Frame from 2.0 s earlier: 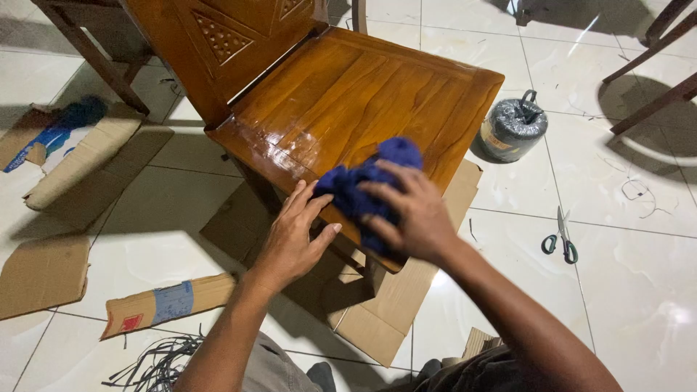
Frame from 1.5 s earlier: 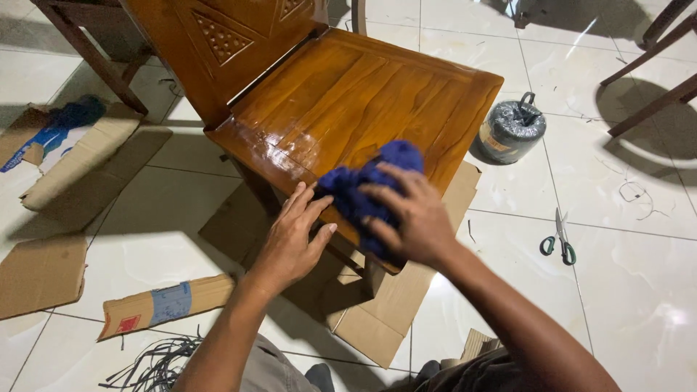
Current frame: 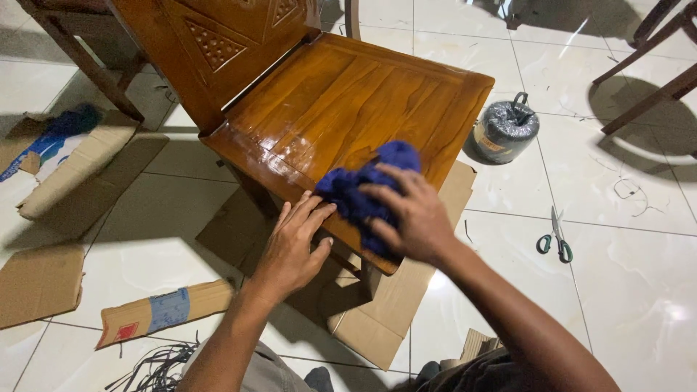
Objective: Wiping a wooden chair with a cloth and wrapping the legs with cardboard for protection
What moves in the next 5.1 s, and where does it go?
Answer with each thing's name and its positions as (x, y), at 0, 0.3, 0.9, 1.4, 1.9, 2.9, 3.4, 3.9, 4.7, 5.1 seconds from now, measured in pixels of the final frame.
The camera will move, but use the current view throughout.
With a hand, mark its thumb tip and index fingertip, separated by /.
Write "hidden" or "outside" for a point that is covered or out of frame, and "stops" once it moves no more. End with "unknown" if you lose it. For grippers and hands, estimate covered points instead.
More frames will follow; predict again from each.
blue cloth: (368, 191) (369, 194) (367, 199) (367, 203) (376, 192) (374, 213) (395, 228) (402, 163) (418, 129) (426, 104)
carved glossy wooden chair: (309, 114) (309, 114) (309, 114) (309, 114) (309, 114) (313, 115) (312, 111) (312, 90) (313, 96) (322, 89)
left hand: (327, 241)/(333, 209) (325, 240)/(330, 207) (327, 243)/(329, 212) (330, 246)/(328, 214) (334, 245)/(334, 208) (308, 217)/(327, 193) (334, 215)/(339, 202) (358, 249)/(359, 183) (373, 152)/(367, 124) (392, 134)/(389, 112)
right hand: (371, 221)/(364, 189) (361, 233)/(353, 201) (360, 244)/(348, 212) (359, 252)/(347, 221) (371, 230)/(363, 197) (356, 260)/(344, 225) (381, 265)/(366, 245) (393, 185)/(403, 160) (418, 154)/(419, 131) (416, 134)/(418, 111)

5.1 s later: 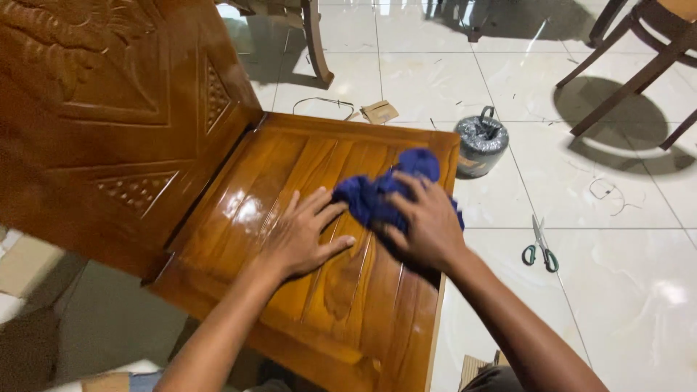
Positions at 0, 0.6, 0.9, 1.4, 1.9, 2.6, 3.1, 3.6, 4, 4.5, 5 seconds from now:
blue cloth: (392, 194) (392, 130) (357, 173) (370, 154) (307, 190) (283, 167) (274, 133) (239, 182) (215, 243) (262, 284) (269, 315)
carved glossy wooden chair: (261, 207) (261, 193) (259, 193) (249, 202) (246, 201) (246, 208) (242, 206) (235, 220) (231, 228) (231, 234) (236, 230)
left hand: (355, 239)/(350, 206) (336, 209)/(324, 176) (324, 208)/(319, 183) (278, 245)/(272, 217) (270, 240)/(260, 214) (258, 232)/(225, 206) (261, 232)/(230, 207) (208, 228)/(182, 204) (149, 255)/(163, 252) (204, 291)/(212, 281) (222, 295)/(221, 277)
right hand: (385, 229)/(384, 203) (369, 154)/(382, 133) (333, 209)/(349, 187) (363, 164)/(363, 124) (299, 224)/(300, 201) (282, 195)/(263, 175) (269, 154)/(256, 120) (220, 213)/(215, 174) (188, 292)/(179, 249) (269, 318)/(237, 282) (276, 358)/(244, 313)

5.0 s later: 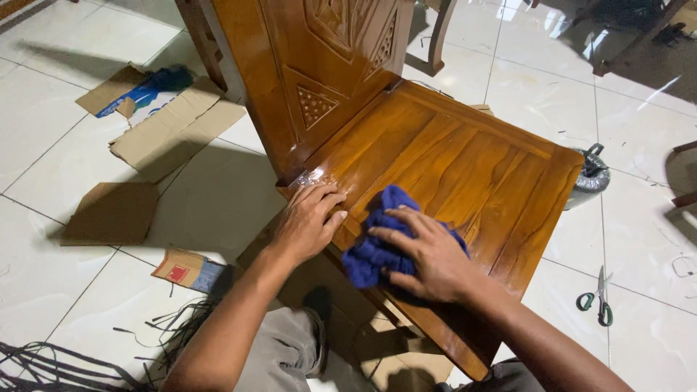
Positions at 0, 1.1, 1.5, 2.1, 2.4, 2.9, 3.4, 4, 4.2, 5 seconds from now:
blue cloth: (392, 240) (368, 207) (367, 218) (359, 203) (348, 219) (308, 74) (311, 86) (350, 49) (364, 72) (392, 37)
carved glossy wooden chair: (383, 163) (381, 165) (382, 169) (381, 160) (376, 149) (379, 139) (373, 140) (382, 148) (385, 148) (384, 136)
left hand: (342, 214)/(343, 199) (322, 213)/(328, 199) (318, 214)/(327, 201) (308, 190)/(309, 171) (305, 170)/(302, 146) (277, 136)/(269, 125) (280, 134)/(269, 116) (296, 158)/(280, 161) (297, 160)/(282, 162) (296, 151)/(283, 160)
right hand: (387, 275)/(371, 231) (359, 240)/(345, 203) (353, 248)/(341, 212) (346, 234)/(336, 195) (348, 249)/(327, 219) (292, 89)/(318, 42) (293, 113)/(304, 66) (335, 62)/(358, 19) (350, 79)/(375, 59) (391, 33)/(401, 26)

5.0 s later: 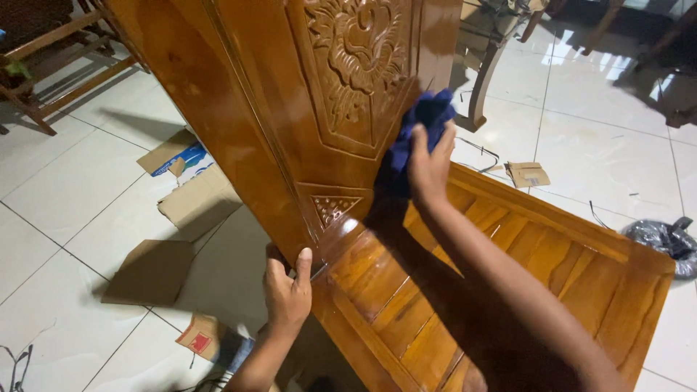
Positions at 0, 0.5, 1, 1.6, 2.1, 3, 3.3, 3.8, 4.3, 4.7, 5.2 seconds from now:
blue cloth: (419, 131) (412, 132) (398, 106) (296, 155) (264, 157) (349, 156) (355, 123) (358, 116) (366, 90) (366, 96) (360, 90)
left hand: (307, 255)/(294, 262) (305, 256)/(295, 267) (307, 256)/(297, 247) (311, 258)/(298, 251) (306, 256)/(294, 246) (307, 261)/(295, 248) (305, 261)/(292, 251) (318, 259)/(294, 266) (322, 259)/(295, 251) (323, 259)/(299, 267) (323, 258)/(298, 262)
right hand: (418, 129)/(430, 118) (405, 144)/(426, 105) (375, 135)/(400, 81) (276, 207)/(305, 120) (243, 214)/(233, 142) (325, 191)/(350, 127) (342, 150)/(373, 88) (346, 153)/(366, 83) (360, 126)/(375, 51) stops

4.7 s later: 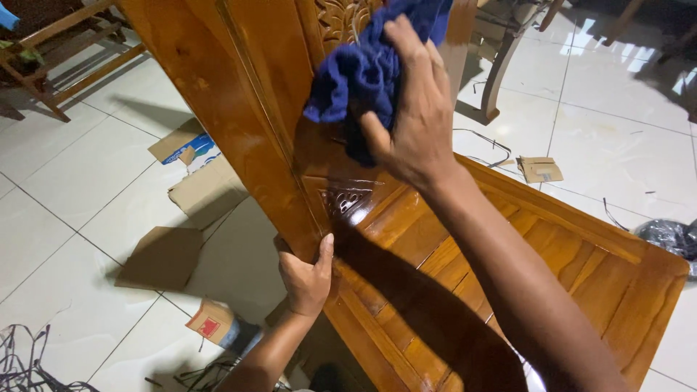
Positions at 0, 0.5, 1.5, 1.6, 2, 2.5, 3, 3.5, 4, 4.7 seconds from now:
blue cloth: (372, 72) (366, 66) (326, 112) (336, 137) (358, 189) (368, 113) (432, 61) outside (280, 88) outside
carved glossy wooden chair: (416, 229) (414, 232) (413, 221) (415, 224) (411, 224) (417, 217) (396, 202) (389, 191) (401, 207) (378, 184)
left hand: (329, 241)/(305, 250) (329, 240)/(304, 244) (321, 238)/(302, 249) (317, 241)/(299, 235) (304, 239)/(284, 233) (314, 248)/(303, 262) (324, 229)/(304, 217) (323, 228)/(308, 222) (324, 229)/(306, 213) (224, 51)/(192, 7)
right hand: (365, 106)/(389, 29) (366, 102)/(385, 26) (307, 157)/(313, 81) (309, 186)/(319, 109) (358, 224)/(349, 172) (358, 155)/(372, 78) (418, 52)/(453, 8) outside (243, 146)/(239, 91) outside

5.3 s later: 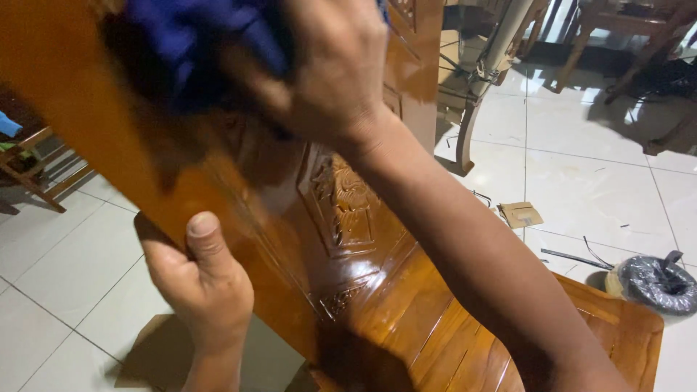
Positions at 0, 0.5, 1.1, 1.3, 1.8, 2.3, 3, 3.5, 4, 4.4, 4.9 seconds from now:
blue cloth: (223, 44) (385, 26) (417, 170) (417, 225) (416, 288) (398, 367) (616, 338) (627, 346) (612, 371) outside outside
carved glossy wooden chair: (387, 278) (395, 260) (409, 288) (410, 311) (412, 316) (408, 300) (417, 312) (421, 304) (406, 302) (399, 303) (388, 302)
left hand: (200, 218)/(185, 195) (193, 221)/(162, 188) (191, 215)/(170, 179) (191, 212)/(156, 184) (293, 313)/(274, 301) (328, 363)/(282, 351) outside/(498, 387) outside outside outside outside
right hand: (231, 42)/outside (387, 24)/(409, 0) (416, 177)/(429, 139) (415, 226)/(421, 195) (393, 300)/(404, 264) outside/(364, 349) (590, 337)/(626, 309) (597, 344)/(634, 319) (582, 369)/(626, 337) outside outside

